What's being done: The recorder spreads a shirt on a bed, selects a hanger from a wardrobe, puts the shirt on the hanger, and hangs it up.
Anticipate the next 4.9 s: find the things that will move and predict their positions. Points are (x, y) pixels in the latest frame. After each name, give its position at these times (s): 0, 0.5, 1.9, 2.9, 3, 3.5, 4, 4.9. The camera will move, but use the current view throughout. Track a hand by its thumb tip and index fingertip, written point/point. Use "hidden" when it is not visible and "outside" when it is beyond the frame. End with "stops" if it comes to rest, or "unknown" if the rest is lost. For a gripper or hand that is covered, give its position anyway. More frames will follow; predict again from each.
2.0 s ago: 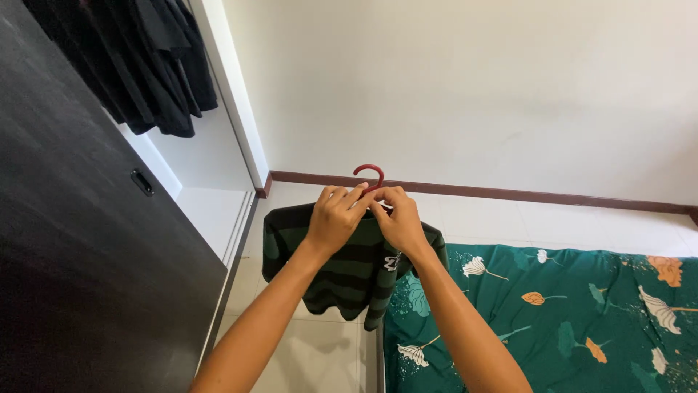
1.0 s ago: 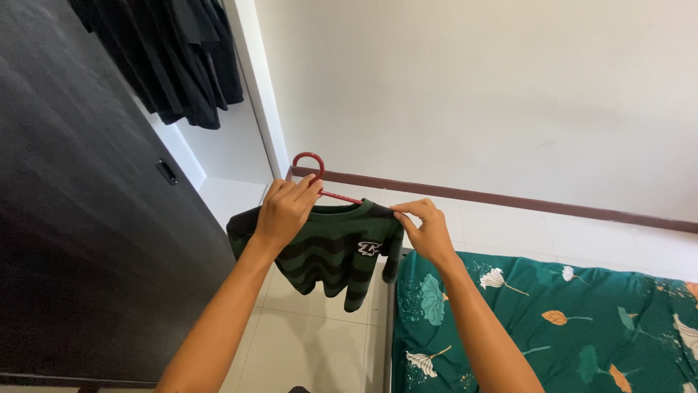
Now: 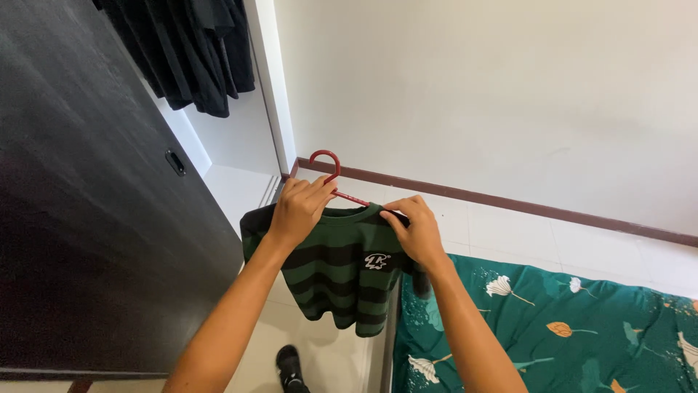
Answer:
green and black striped T-shirt: (338, 265) (312, 224) (288, 162) (322, 109) (322, 109) (335, 113) (339, 103) (305, 111)
red plastic hanger: (329, 190) (320, 165) (292, 87) (326, 48) (326, 49) (338, 47) (347, 45) (296, 46)
left hand: (331, 198)/(333, 180) (318, 171)/(320, 156) (284, 100)/(275, 63) (273, 66)/(270, 55) (277, 64)/(274, 50) (298, 59)/(298, 51) (308, 58)/(308, 50) (289, 68)/(283, 46)
right hand: (385, 214)/(386, 207) (356, 188)/(359, 181) (330, 111)/(334, 107) (360, 68)/(360, 67) (359, 69)/(358, 68) (370, 68)/(370, 67) (377, 69)/(377, 70) (329, 67)/(331, 66)

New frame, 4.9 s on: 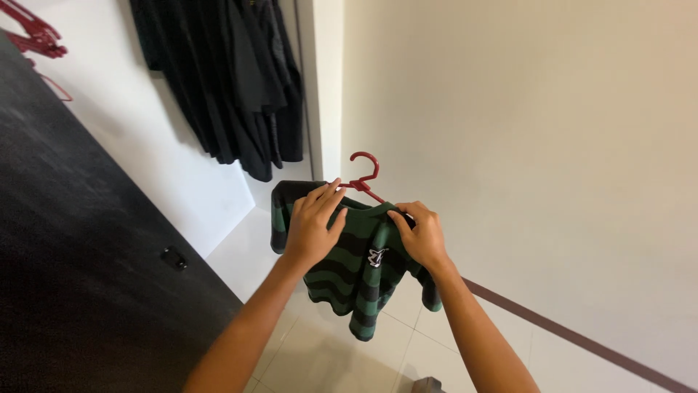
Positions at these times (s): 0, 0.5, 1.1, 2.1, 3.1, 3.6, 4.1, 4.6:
green and black striped T-shirt: (351, 260) (324, 232) (289, 205) (312, 183) (339, 187) (343, 177) (316, 144) (280, 114)
red plastic hanger: (359, 186) (318, 164) (274, 136) (284, 112) (319, 114) (312, 99) (273, 60) (227, 9)
left hand: (344, 210)/(343, 187) (328, 169)/(314, 149) (282, 131)/(276, 120) (280, 107)/(276, 97) (314, 108)/(313, 101) (305, 95)/(301, 88) (263, 54)/(255, 44) (235, 29)/outside
right hand: (392, 213)/(394, 208) (356, 189)/(359, 184) (333, 174)/(334, 164) (379, 151)/(372, 141) (358, 140)/(353, 132) (366, 132)/(355, 119) (337, 91)/(330, 81) (301, 52)/(294, 42)

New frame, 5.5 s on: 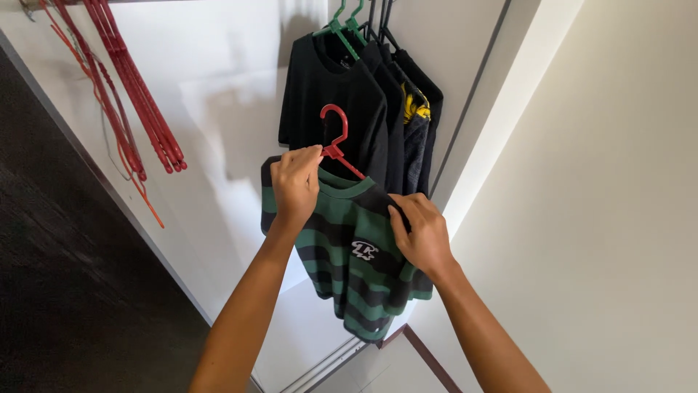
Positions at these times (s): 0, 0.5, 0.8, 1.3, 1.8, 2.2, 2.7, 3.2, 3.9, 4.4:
green and black striped T-shirt: (344, 249) (320, 225) (312, 202) (302, 173) (296, 160) (295, 162) (298, 161) (296, 149) (303, 146) (306, 147)
red plastic hanger: (333, 152) (318, 107) (313, 80) (296, 55) (281, 40) (282, 46) (291, 41) stops
left hand: (320, 158)/(319, 148) (307, 117)/(308, 107) (299, 95)/(303, 80) (288, 70)/(290, 59) (275, 58)/(279, 43) (278, 61)/(281, 49) (312, 107)/(302, 71) (339, 152)/(334, 121) (351, 208)/(348, 151) (336, 190)/(345, 163)
right hand: (392, 209)/(392, 196) (373, 185)/(375, 158) (360, 156)/(363, 132) (337, 130)/(338, 105) (329, 113)/(328, 89) (327, 122)/(325, 98) (332, 139)/(336, 106) (346, 150)/(345, 124) (354, 165)/(350, 142) (354, 186)/(352, 153)

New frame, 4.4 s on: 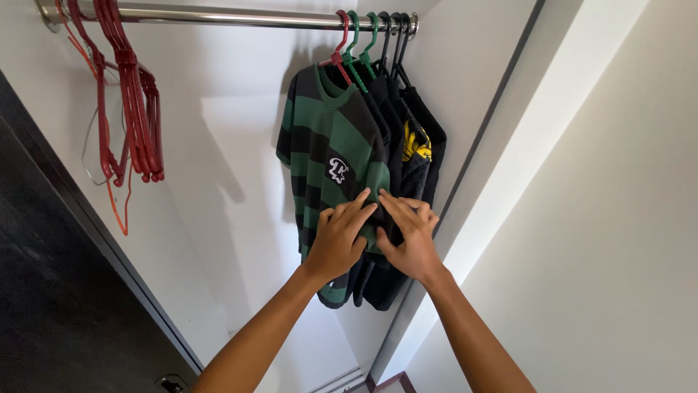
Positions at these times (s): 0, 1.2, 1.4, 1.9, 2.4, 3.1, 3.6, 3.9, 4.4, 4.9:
green and black striped T-shirt: (330, 183) (310, 197) (316, 196) (320, 184) (317, 185) (328, 189) (317, 205) (315, 200) stops
left hand: (358, 236)/(373, 206) (365, 274)/(351, 240) (351, 266)/(349, 242) (354, 265)/(360, 241) (330, 255)/(334, 237) (322, 206)/(320, 193) (325, 238)/(318, 217) (318, 254)/(314, 231) (299, 292)/(299, 262) (335, 310)/(341, 275)
right hand: (380, 234)/(382, 197) (359, 280)/(358, 258) (353, 284)/(349, 264) (374, 250)/(352, 225) (371, 219)/(361, 207) (373, 216)/(360, 200) (368, 249)/(356, 220) (358, 264)/(347, 232) (361, 291)/(363, 252) (399, 317)/(407, 278)

